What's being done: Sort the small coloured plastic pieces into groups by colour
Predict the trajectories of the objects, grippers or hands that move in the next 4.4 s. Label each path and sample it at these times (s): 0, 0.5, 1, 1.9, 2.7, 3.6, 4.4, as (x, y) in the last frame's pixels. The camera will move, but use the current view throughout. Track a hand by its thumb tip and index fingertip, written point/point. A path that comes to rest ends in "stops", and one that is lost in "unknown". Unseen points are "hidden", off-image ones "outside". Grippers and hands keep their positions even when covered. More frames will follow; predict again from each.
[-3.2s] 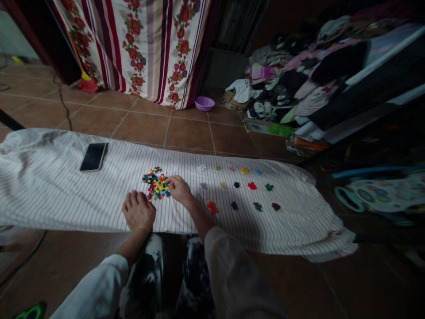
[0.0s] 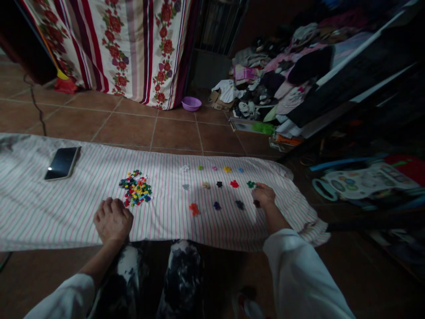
right hand: (255, 191)/(255, 186) (256, 187)/(255, 183) (235, 177)/(232, 174) (153, 201)/(147, 197) (150, 201)/(146, 197) (146, 190)/(143, 186) (143, 188)/(143, 189)

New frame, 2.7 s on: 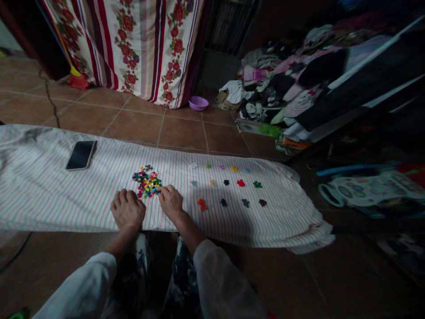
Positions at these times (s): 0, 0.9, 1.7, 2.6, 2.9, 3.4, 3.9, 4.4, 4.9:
small green plastic piece: hidden hidden hidden (154, 181) (153, 180) (174, 178) (226, 182) (265, 186) (261, 183)
right hand: (161, 195)/(157, 191) (157, 184)/(154, 180) (155, 182)/(154, 183) (155, 184)/(152, 182) (156, 183)/(153, 181) (176, 182)/(173, 180) (230, 184)/(227, 181) (268, 187)/(266, 187) (263, 185)/(258, 182)

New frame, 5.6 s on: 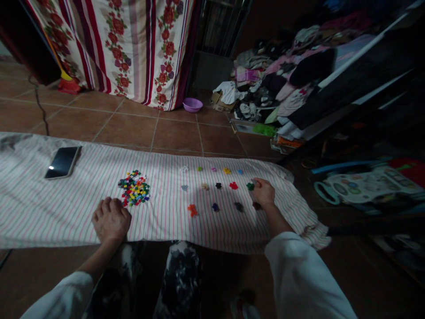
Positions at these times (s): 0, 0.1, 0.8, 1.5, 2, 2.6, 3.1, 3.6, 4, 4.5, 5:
small white plastic piece: hidden hidden hidden hidden (149, 193) (152, 191) (151, 189) (175, 173) (181, 172) (188, 171) hidden
right hand: (257, 184)/(251, 180) (253, 180)/(247, 176) (166, 194)/(160, 193) (151, 195)/(150, 194) (150, 195)/(149, 195) (156, 197)/(153, 194) (154, 194)/(153, 191) (175, 174)/(175, 172) unknown

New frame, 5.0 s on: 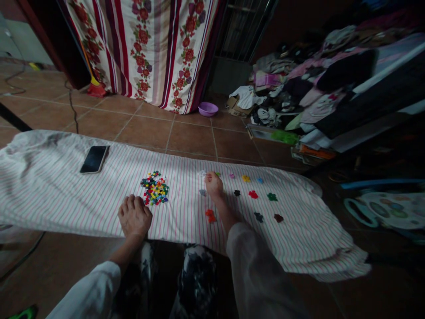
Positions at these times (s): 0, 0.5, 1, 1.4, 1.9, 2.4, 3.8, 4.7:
small green plastic piece: hidden hidden hidden hidden hidden (171, 188) (184, 182) (272, 198)

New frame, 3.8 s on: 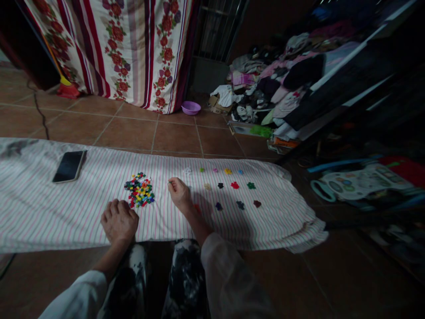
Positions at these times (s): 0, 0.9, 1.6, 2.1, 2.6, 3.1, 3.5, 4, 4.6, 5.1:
small green plastic piece: (169, 181) (251, 187) (253, 185) (252, 185) hidden hidden hidden hidden hidden hidden
left hand: (129, 209)/(126, 202) (129, 208)/(126, 203) (130, 208)/(126, 203) (129, 209)/(126, 202) (129, 209)/(124, 202) (129, 209)/(125, 201) (129, 209)/(125, 201) (129, 208)/(125, 201) (140, 209)/(127, 196) (134, 206)/(125, 190)
right hand: (171, 184)/(169, 182) (255, 189)/(252, 186) (254, 187)/(253, 185) (254, 187)/(251, 186) (246, 180)/(242, 176) (171, 197)/(165, 194) (149, 203)/(145, 197) (136, 184)/(141, 173) (136, 193)/(132, 187) (136, 213)/(138, 191)

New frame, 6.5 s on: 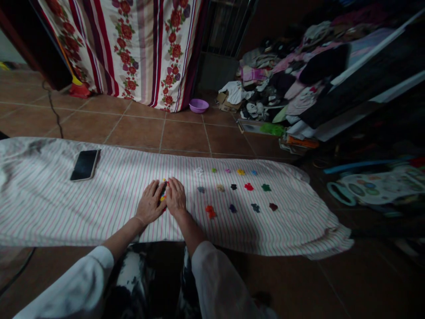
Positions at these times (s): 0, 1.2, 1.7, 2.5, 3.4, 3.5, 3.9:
pile of mixed coloured plastic pieces: (163, 192) (170, 197) (171, 199) (167, 196) (171, 195) stops
left hand: (165, 201)/(163, 185) (168, 193)/(171, 181) (168, 202)/(171, 187) (170, 207)/(166, 191) (167, 201)/(167, 185) (167, 199)/(169, 186) (165, 195)/(168, 187)
right hand: (168, 188)/(167, 179) (178, 192)/(175, 183) (181, 190)/(176, 184) (174, 193)/(170, 184) (172, 201)/(171, 186) (172, 199)/(171, 186) (173, 191)/(169, 185)

